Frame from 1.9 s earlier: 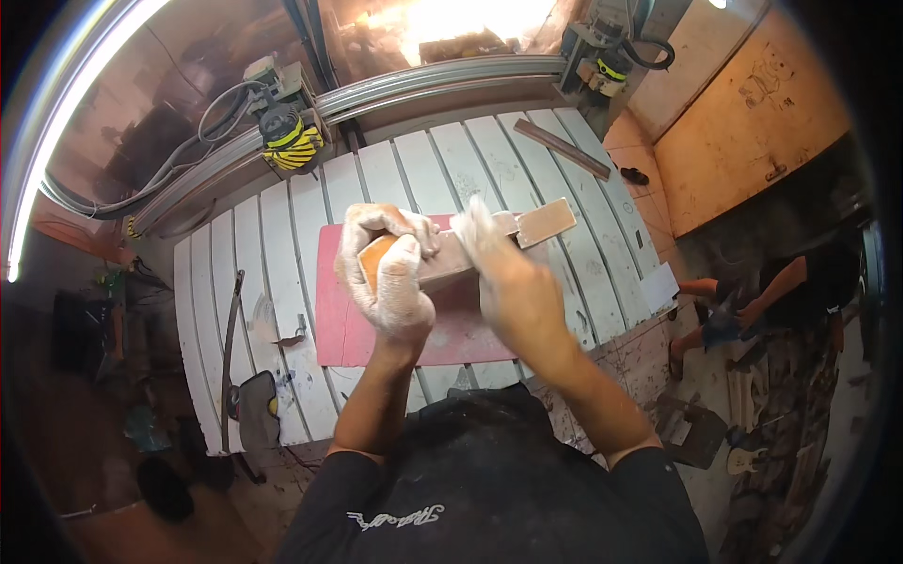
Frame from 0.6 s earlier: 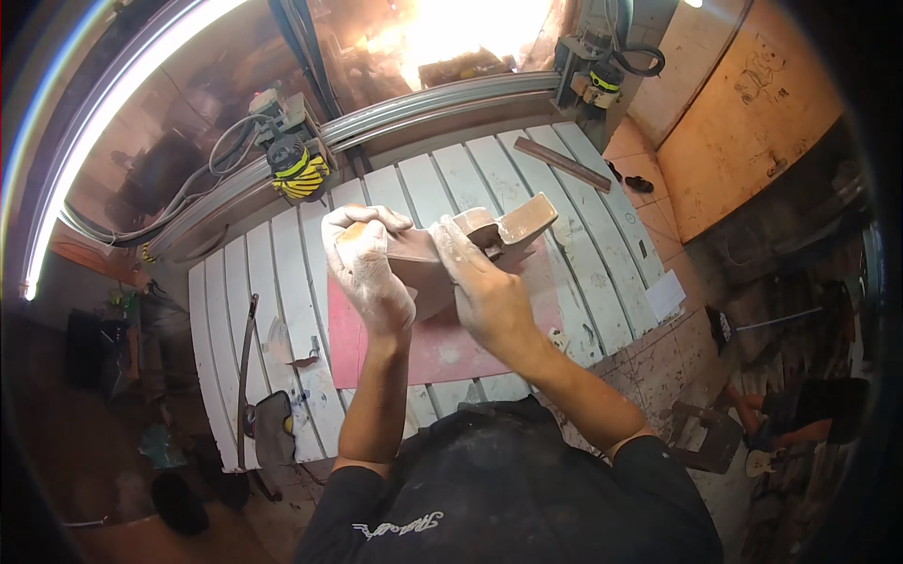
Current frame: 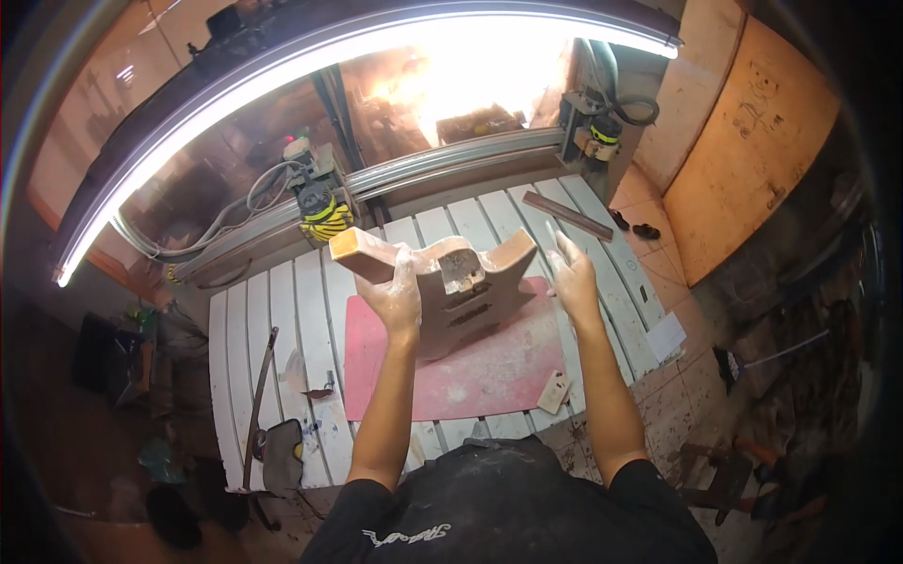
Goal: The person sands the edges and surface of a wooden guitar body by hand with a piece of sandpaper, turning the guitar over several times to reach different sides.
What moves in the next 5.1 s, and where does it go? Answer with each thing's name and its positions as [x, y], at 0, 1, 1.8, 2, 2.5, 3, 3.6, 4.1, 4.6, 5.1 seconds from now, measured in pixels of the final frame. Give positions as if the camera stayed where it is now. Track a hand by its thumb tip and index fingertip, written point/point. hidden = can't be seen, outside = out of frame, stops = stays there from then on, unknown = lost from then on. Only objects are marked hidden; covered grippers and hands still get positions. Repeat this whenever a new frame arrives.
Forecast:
wooden guitar body: [459, 293] [359, 351] [363, 340] [371, 338] [392, 331] [408, 320] [433, 303] [425, 312] [422, 306] [425, 304]
piece of sandpaper: [555, 240] [451, 327] [446, 317] [455, 306] [463, 294] [527, 220] [422, 295] [436, 285] [436, 279] [474, 247]
left hand: [403, 251]/[377, 242] [260, 314]/[251, 314] [316, 316]/[265, 305] [305, 321]/[270, 303] [356, 324]/[328, 300] [309, 285]/[322, 297] [369, 304]/[381, 295] [377, 304]/[381, 289] [368, 294]/[375, 286] [363, 277]/[368, 272]
right hand: [550, 255]/[556, 232] [450, 355]/[445, 316] [447, 337]/[438, 306] [459, 325]/[448, 297] [473, 306]/[458, 289] [519, 253]/[512, 221] [448, 348]/[425, 295] [450, 338]/[428, 293] [442, 331]/[422, 286] [488, 291]/[475, 246]

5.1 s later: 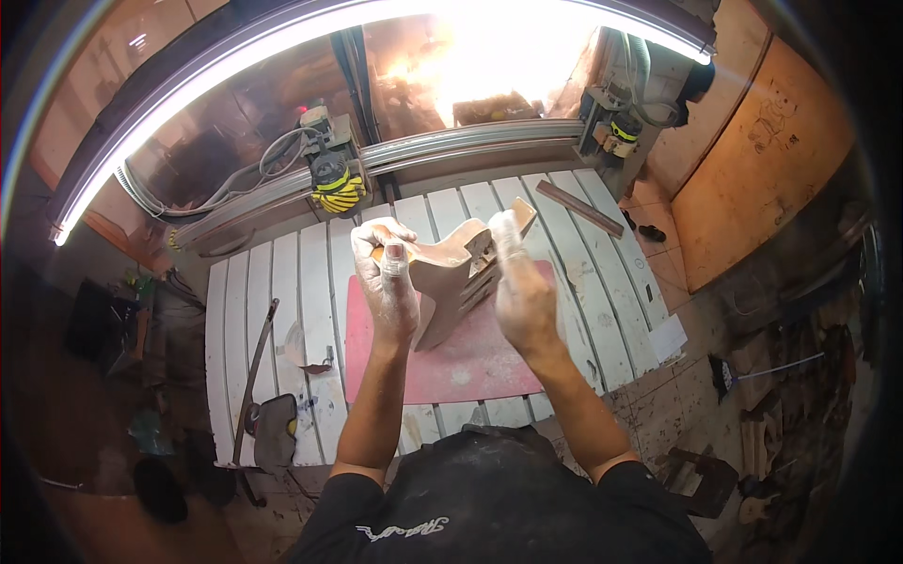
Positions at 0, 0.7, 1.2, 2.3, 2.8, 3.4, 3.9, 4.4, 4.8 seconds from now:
wooden guitar body: [451, 276] [449, 278] [453, 276] [453, 285] [457, 289] [436, 290] [442, 285] [447, 283] [403, 306]
piece of sandpaper: [501, 226] [443, 257] [489, 227] [465, 232] [468, 234] [459, 252] [463, 241] [478, 214] [497, 281]
left hand: [391, 242]/[394, 238] [405, 246]/[396, 247] [407, 242]/[399, 247] [411, 239]/[410, 243] [412, 236]/[416, 242] [396, 240]/[404, 244] [407, 234]/[415, 241] [400, 210]/[408, 218] [279, 226]/[292, 228]
right hand: [511, 272]/[502, 224] [471, 299]/[441, 259] [502, 267]/[480, 233] [493, 275]/[464, 237] [499, 267]/[473, 229] [488, 294]/[459, 254] [496, 278]/[465, 235] [507, 247]/[483, 212] [490, 295]/[485, 277]

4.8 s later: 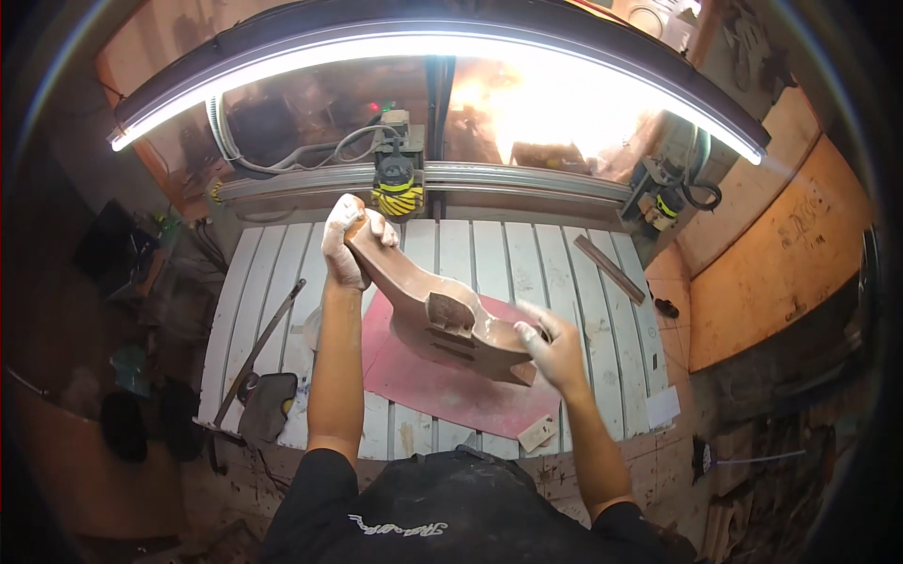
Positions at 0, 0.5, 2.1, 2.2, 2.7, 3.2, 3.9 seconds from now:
wooden guitar body: [444, 317] [420, 311] [396, 298] [396, 298] [428, 304] [447, 302] [438, 292]
piece of sandpaper: [531, 316] [487, 331] [456, 318] [453, 318] [426, 356] [479, 348] [502, 371]
left hand: [350, 210]/[360, 216] [387, 272]/[353, 255] [429, 303]/[357, 262] [423, 300]/[353, 263] [412, 351]/[392, 313] [447, 390]/[410, 353] [432, 319]/[398, 291]
right hand: [522, 327]/[520, 310] [479, 342]/[482, 323] [441, 354]/[459, 318] [438, 355]/[457, 319] [445, 366]/[437, 347] [486, 351]/[478, 347] [510, 357]/[502, 350]

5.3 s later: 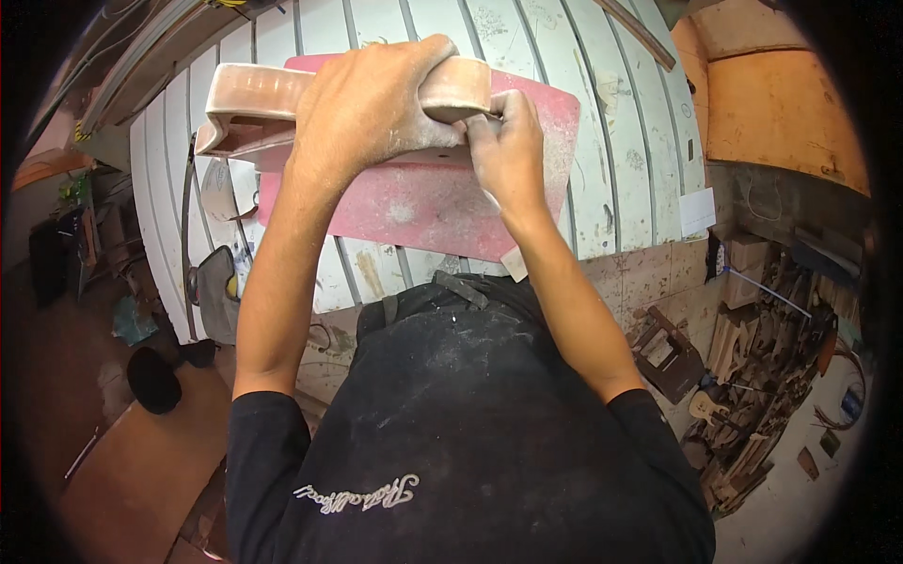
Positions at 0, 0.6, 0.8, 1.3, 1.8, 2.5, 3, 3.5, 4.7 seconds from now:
wooden guitar body: [353, 120] [336, 115] stops

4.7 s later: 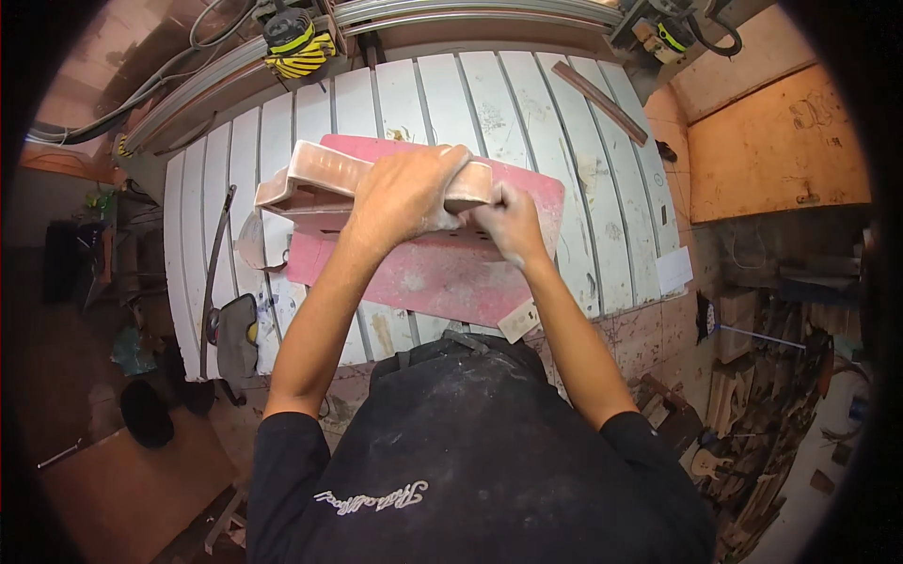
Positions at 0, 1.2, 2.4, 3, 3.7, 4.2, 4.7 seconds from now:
wooden guitar body: [374, 192] [401, 203] [452, 217] [408, 217] [373, 239] [392, 214] [445, 224]
piece of sandpaper: [487, 206] [493, 251] [580, 268] [587, 273] [568, 274] [562, 309] [550, 315]
left hand: [458, 216]/[451, 170] [447, 220]/[449, 164] [412, 198]/[391, 154] [293, 183]/[291, 163] [555, 275]/[516, 207] [495, 321]/[490, 277] [480, 301]/[450, 275]
right hand: [474, 203]/[481, 205] [483, 272]/[492, 212] [595, 237]/[579, 243] [610, 185]/[578, 193] [570, 211]/[538, 214] [569, 279]/[549, 274] [552, 298]/[552, 293]

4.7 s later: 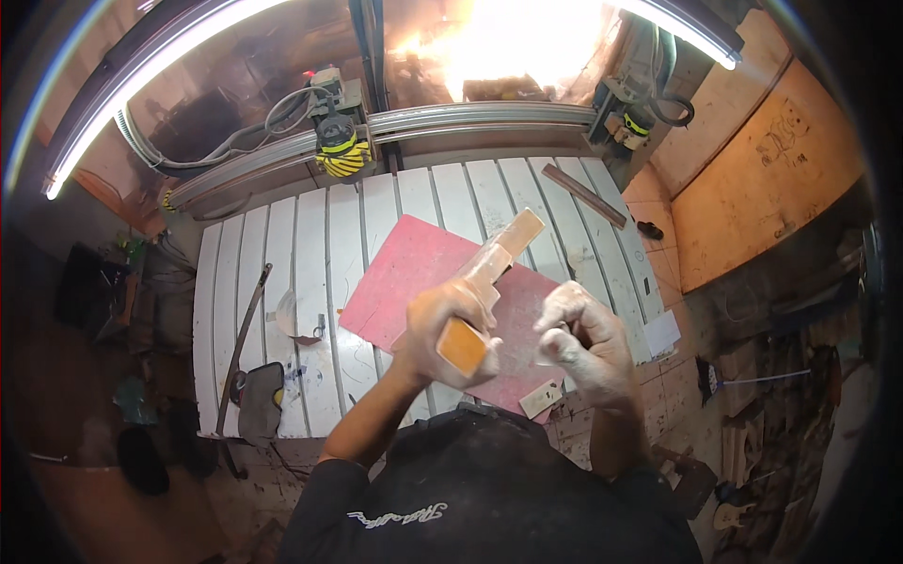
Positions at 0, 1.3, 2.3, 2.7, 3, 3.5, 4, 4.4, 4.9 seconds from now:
piece of sandpaper: [547, 345] [456, 359] [462, 388] [470, 372] [470, 361] [458, 359] [457, 346] [469, 360] [462, 379]
left hand: [497, 346]/[477, 323] [513, 376]/[481, 326] [512, 374]/[484, 329] [520, 396]/[487, 296] [520, 395]/[483, 266] [514, 361]/[438, 246] [501, 344]/[430, 244] [494, 344]/[414, 232] [491, 348]/[417, 245]
right hand: [548, 334]/[547, 329] [453, 374]/[467, 355] [458, 389]/[473, 372] [466, 366]/[481, 356] [467, 356]/[488, 350] [458, 354]/[474, 345] [454, 335]/[473, 336] [453, 339]/[467, 336] [454, 362]/[468, 351]

